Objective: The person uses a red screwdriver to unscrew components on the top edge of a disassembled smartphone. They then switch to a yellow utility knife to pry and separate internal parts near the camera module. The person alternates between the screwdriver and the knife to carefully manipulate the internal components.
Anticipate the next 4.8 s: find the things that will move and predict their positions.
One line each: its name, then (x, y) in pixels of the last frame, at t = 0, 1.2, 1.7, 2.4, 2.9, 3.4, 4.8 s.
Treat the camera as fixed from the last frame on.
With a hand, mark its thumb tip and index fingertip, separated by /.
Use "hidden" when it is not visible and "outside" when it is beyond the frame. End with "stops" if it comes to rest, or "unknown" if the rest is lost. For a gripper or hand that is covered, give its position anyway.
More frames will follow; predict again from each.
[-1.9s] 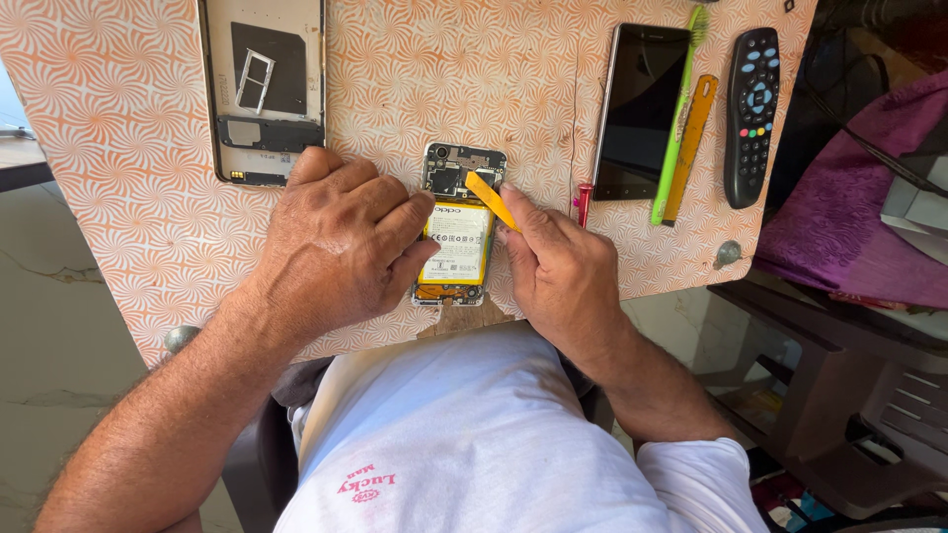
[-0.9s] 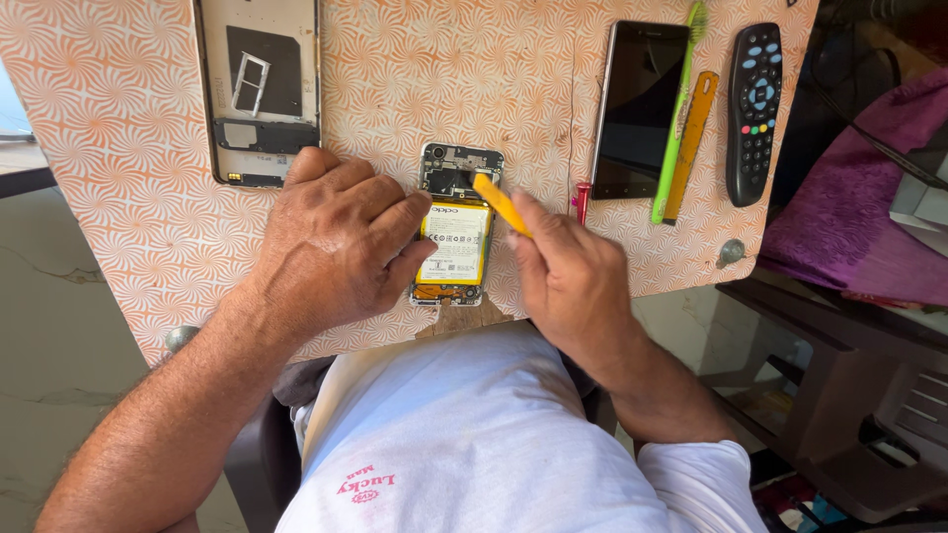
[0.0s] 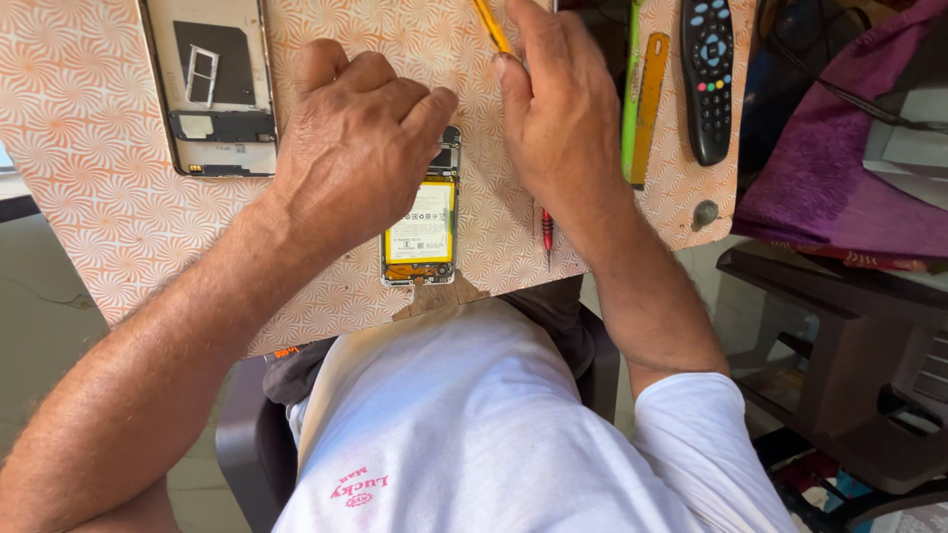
yellow utility knife: (493, 30) (514, 39) stops
red screwdriver: (547, 231) (501, 110) (501, 113) (489, 116) (471, 122) (480, 115) (502, 132)
left hand: (429, 133)/(435, 103) (380, 184)/(368, 146) (385, 198)/(371, 144) (385, 200)/(372, 146) (388, 200)/(374, 149) (388, 198)/(372, 149) (410, 129)/(424, 80)
right hand: (510, 64)/(519, 9) (510, 134)/(558, 80) (508, 131)/(554, 81) (493, 134)/(522, 91) (482, 145)/(491, 119) (488, 136)/(502, 101) (502, 157)/(507, 110)

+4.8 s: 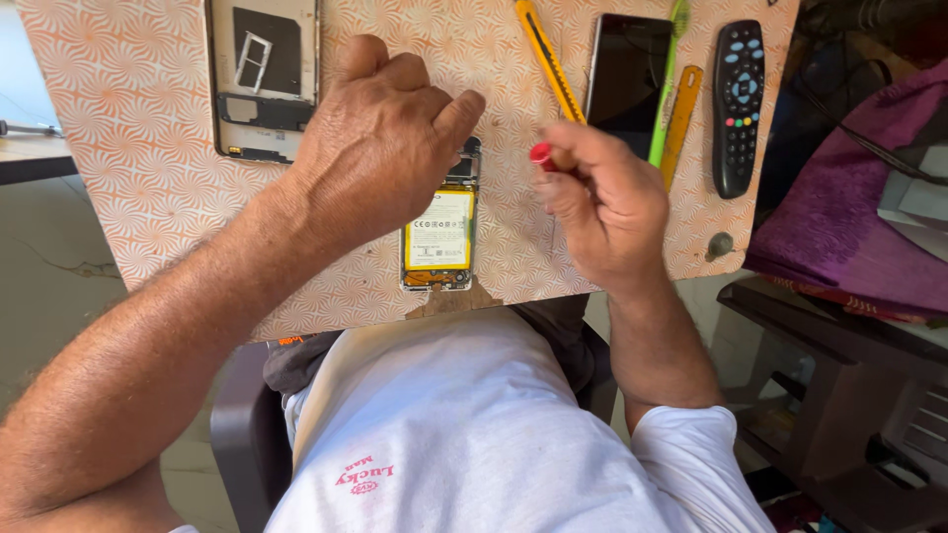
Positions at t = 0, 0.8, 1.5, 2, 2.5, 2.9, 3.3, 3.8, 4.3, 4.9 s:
red screwdriver: (542, 154) (508, 192) (505, 184) (509, 170) (485, 135) (508, 124) (512, 134) (510, 177) (505, 193) (504, 199)
left hand: (448, 142)/(467, 96) (431, 142)/(455, 97) (418, 118)/(433, 92) (409, 220)/(396, 192) (404, 221)/(395, 184) (407, 230)/(401, 183) (408, 228)/(399, 187) stops
right hand: (539, 178)/(548, 134) (489, 196)/(496, 172) (500, 196)/(506, 174) (525, 184)/(559, 149) (502, 145)/(546, 115) (521, 127)/(565, 106) (525, 139)/(566, 115) (511, 191)/(547, 168) (505, 215)/(543, 205) (507, 217)/(537, 216)

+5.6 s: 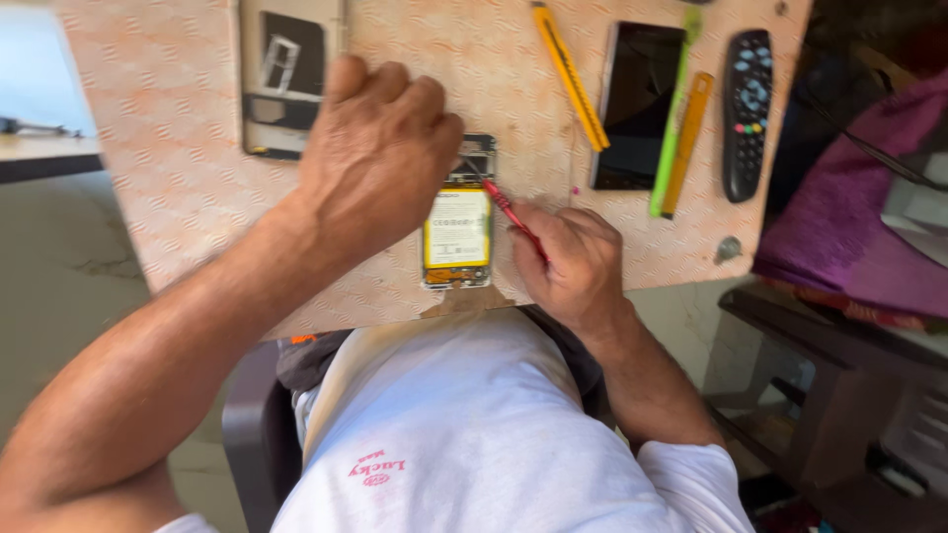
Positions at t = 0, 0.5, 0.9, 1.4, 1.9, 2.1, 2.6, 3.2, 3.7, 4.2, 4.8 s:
red screwdriver: (511, 216) (632, 247) (565, 200) (543, 139) (539, 139) (539, 140) (538, 138) (505, 151) (513, 150) (520, 142) (526, 141)
left hand: (439, 155)/(436, 143) (537, 175)/(532, 170) (441, 179)/(427, 147) stops
right hand: (521, 229)/(521, 207) (614, 264)/(629, 244) (553, 195)/(575, 171) (545, 155)/(598, 119) (540, 153)/(589, 118) (541, 153)/(593, 120) (539, 155)/(590, 118) (520, 188)/(525, 163) (532, 175)/(535, 157) (530, 175)/(539, 150) (548, 160)/(560, 122)

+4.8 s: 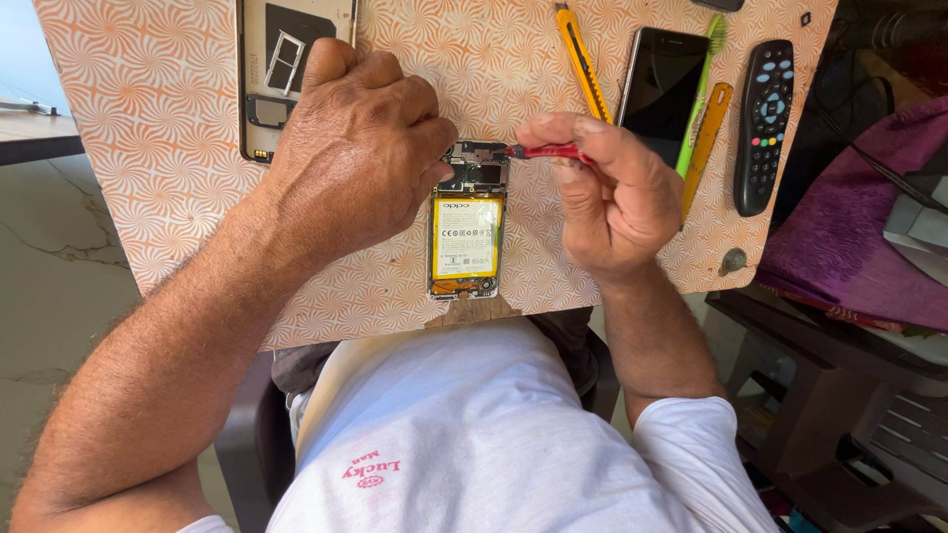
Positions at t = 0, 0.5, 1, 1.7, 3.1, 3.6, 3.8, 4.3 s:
yellow utility knife: (584, 70) (584, 70) (584, 70) (570, 47) (609, 162) (563, 205) (544, 207) (538, 188)
red screwdriver: (547, 151) (559, 149) (557, 212) (597, 127) stops
right hand: (564, 166)/(581, 128) (589, 161)/(615, 124) (561, 250)/(591, 250) (575, 86)/(580, 28) (585, 167)/(612, 129) (560, 225)/(550, 196) (550, 235)/(537, 214) (545, 206)/(539, 218)

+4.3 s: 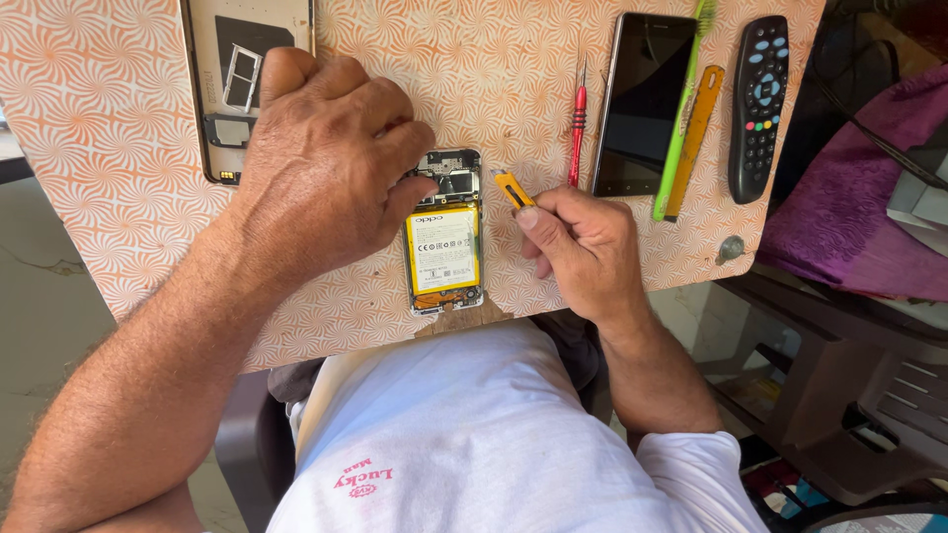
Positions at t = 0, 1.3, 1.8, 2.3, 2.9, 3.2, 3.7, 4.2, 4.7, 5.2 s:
yellow utility knife: (517, 194) (564, 211) (576, 206) (555, 233) (543, 235) (547, 236) (547, 226) (551, 227) (570, 234) (548, 251)
opened smartphone with yellow-edged battery: (444, 231) (449, 232) (447, 235) (433, 257) (433, 257) (434, 262) (435, 265) stops
left hand: (428, 192)/(419, 146) (450, 165)/(455, 155) (440, 174)/(458, 155) (428, 199)/(421, 192) (414, 211)/(407, 204) (432, 205)/(426, 198) (442, 201)/(443, 199) (438, 188)/(455, 170) (444, 183)/(462, 135) (486, 233)/(477, 225)
right hand: (525, 211)/(521, 223) (541, 205)/(552, 189) (553, 202)/(568, 187) (536, 224)/(547, 214) (523, 222)/(535, 215) (527, 224)/(538, 217) (530, 217)/(534, 206) (541, 220)/(542, 207) (552, 229)/(561, 217) (594, 271)/(552, 230)

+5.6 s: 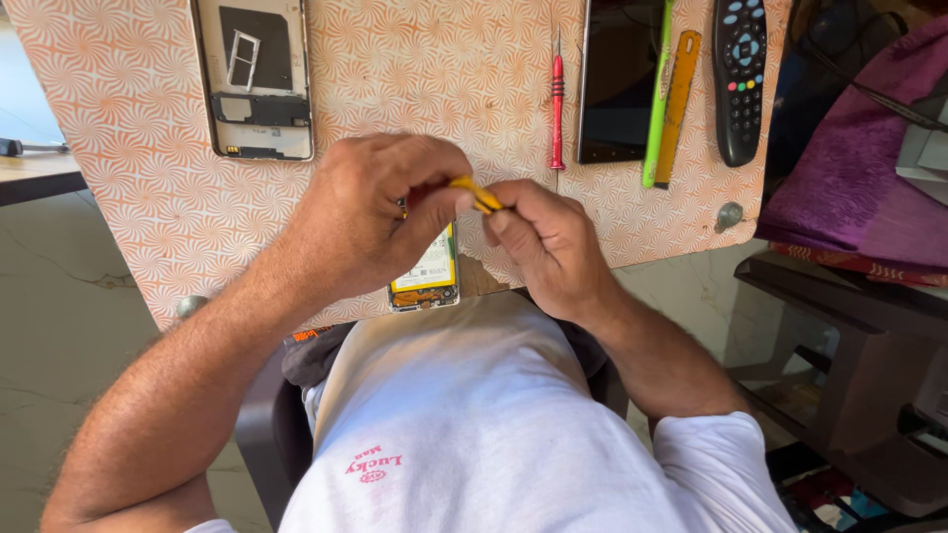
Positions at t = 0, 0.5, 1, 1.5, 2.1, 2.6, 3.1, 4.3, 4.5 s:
yellow utility knife: (478, 195) (499, 191) (515, 189) (578, 205) (543, 190) (530, 188) (526, 189) (536, 160) (535, 160)
opened smartphone with yellow-edged battery: (427, 246) (413, 228) stops
left hand: (466, 197)/(462, 177) (377, 228)/(353, 202) (383, 228)/(358, 199) (377, 241)/(367, 203) (386, 265)/(373, 214) (388, 278)/(383, 217) (388, 277)/(384, 216) stops
right hand: (495, 215)/(482, 206) (507, 206)/(509, 209) (532, 193)/(510, 164) (549, 204)/(541, 181) (518, 184)/(517, 169) (502, 178)/(509, 169) (499, 179)/(506, 169) (513, 158)/(512, 150) (510, 159)/(510, 152)

